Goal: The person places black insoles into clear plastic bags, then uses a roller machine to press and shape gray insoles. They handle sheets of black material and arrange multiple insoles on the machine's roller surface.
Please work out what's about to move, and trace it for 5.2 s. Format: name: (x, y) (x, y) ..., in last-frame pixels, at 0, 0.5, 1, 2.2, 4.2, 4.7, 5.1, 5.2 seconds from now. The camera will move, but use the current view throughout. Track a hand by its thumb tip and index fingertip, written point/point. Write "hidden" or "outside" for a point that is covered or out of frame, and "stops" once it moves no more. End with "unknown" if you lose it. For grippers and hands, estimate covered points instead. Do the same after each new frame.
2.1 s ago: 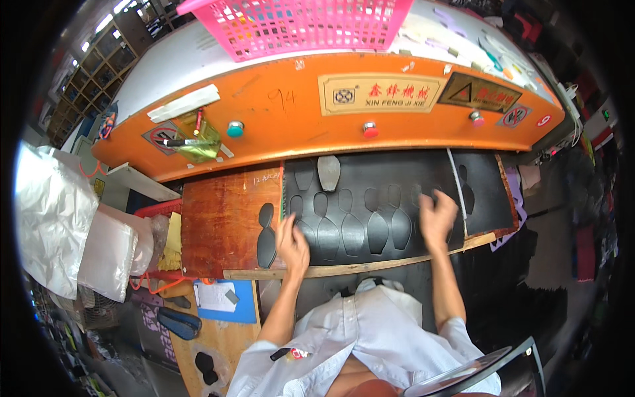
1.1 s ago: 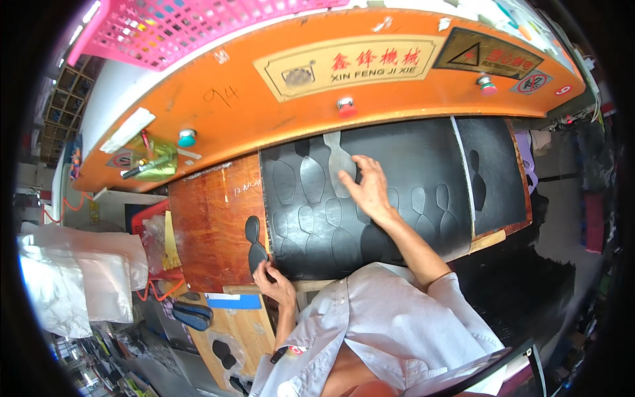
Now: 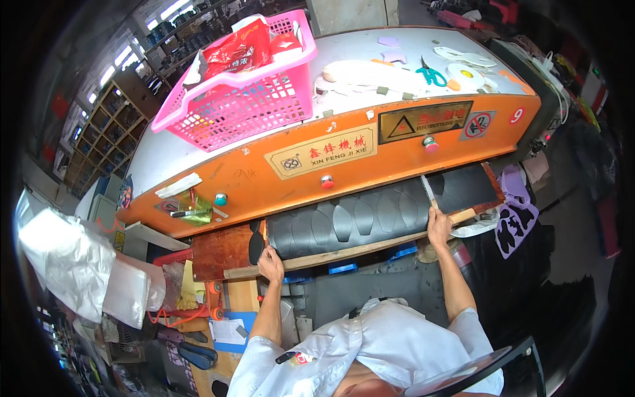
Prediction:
gray metal insole-shaped cutting die: hidden (327, 209) (342, 235) hidden (374, 223) (370, 195) hidden hidden
black sheet with insole cut outlines: (349, 221) (356, 241) (357, 265) (350, 224) (354, 256) (353, 231) (350, 222) (350, 222)
sliding wooden cutting tray: (347, 226) (347, 250) (347, 264) (348, 228) (357, 259) (355, 234) (360, 222) (360, 222)
left hand: (269, 245)/(273, 253) (277, 279)/(275, 275) (327, 259)/(321, 244) (270, 251)/(273, 256) (340, 304)/(343, 299) (335, 272)/(334, 270) (326, 248)/(326, 246) (326, 247)/(326, 246)
right hand: (431, 207)/(433, 215) (437, 236)/(440, 237) (341, 254)/(351, 239) (439, 174)/(441, 179) (374, 236)/(382, 222) (431, 152)/(432, 154) (429, 208)/(430, 210) (425, 214)/(428, 215)

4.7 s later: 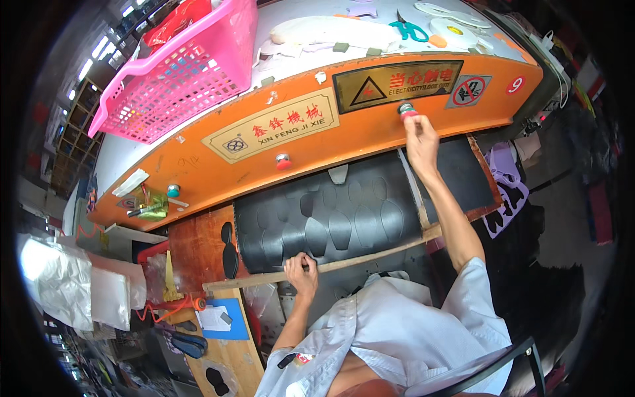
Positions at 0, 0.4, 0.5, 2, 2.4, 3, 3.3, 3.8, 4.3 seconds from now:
gray metal insole-shaped cutting die: (338, 174) hidden hidden (369, 202) (367, 190) (363, 176) (361, 170) (358, 160) (368, 193)
black sheet with insole cut outlines: (325, 211) (324, 200) (323, 200) (331, 234) (329, 232) (322, 201) (324, 198) (327, 203) (334, 232)
sliding wooden cutting tray: (327, 215) (331, 203) (331, 202) (339, 236) (338, 233) (332, 203) (338, 198) (339, 205) (350, 231)
left hand: (307, 258)/(306, 256) (296, 231)/(296, 229) (296, 231)/(296, 230) (338, 237)/(331, 219) (325, 295)/(326, 291) (311, 236)/(312, 234) (309, 231)/(309, 230) (315, 243)/(315, 243) (353, 228)/(349, 206)
right hand: (412, 121)/(412, 124) (411, 185)/(413, 188) (407, 192)/(410, 192) (370, 228)/(382, 207) (374, 206)/(385, 194) (415, 139)/(417, 148) (412, 191)/(415, 196) (412, 208)/(415, 214) (367, 220)/(387, 195)

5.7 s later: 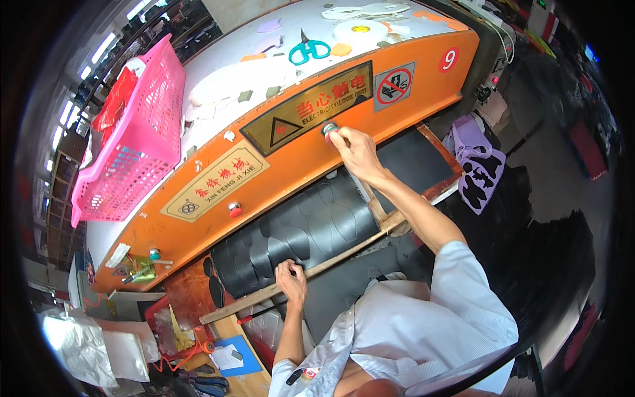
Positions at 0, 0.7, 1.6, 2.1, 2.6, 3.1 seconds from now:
gray metal insole-shaped cutting die: (332, 175) hidden (355, 215) (418, 212) (431, 219) (431, 219)
black sheet with insole cut outlines: (293, 233) (290, 225) (331, 263) (342, 264) (335, 260) (340, 254)
sliding wooden cutting tray: (308, 228) (332, 207) (396, 242) stops
left hand: (292, 266)/(293, 264) (275, 246)/(276, 248) (340, 244)/(329, 223) (351, 249)/(340, 229) (341, 239)/(333, 220) (380, 304)/(390, 271)
right hand: (336, 138)/(341, 144) (353, 200)/(358, 203) (348, 240)/(361, 215) (409, 231)/(422, 215) (393, 282)/(399, 286) (384, 276)/(387, 268)

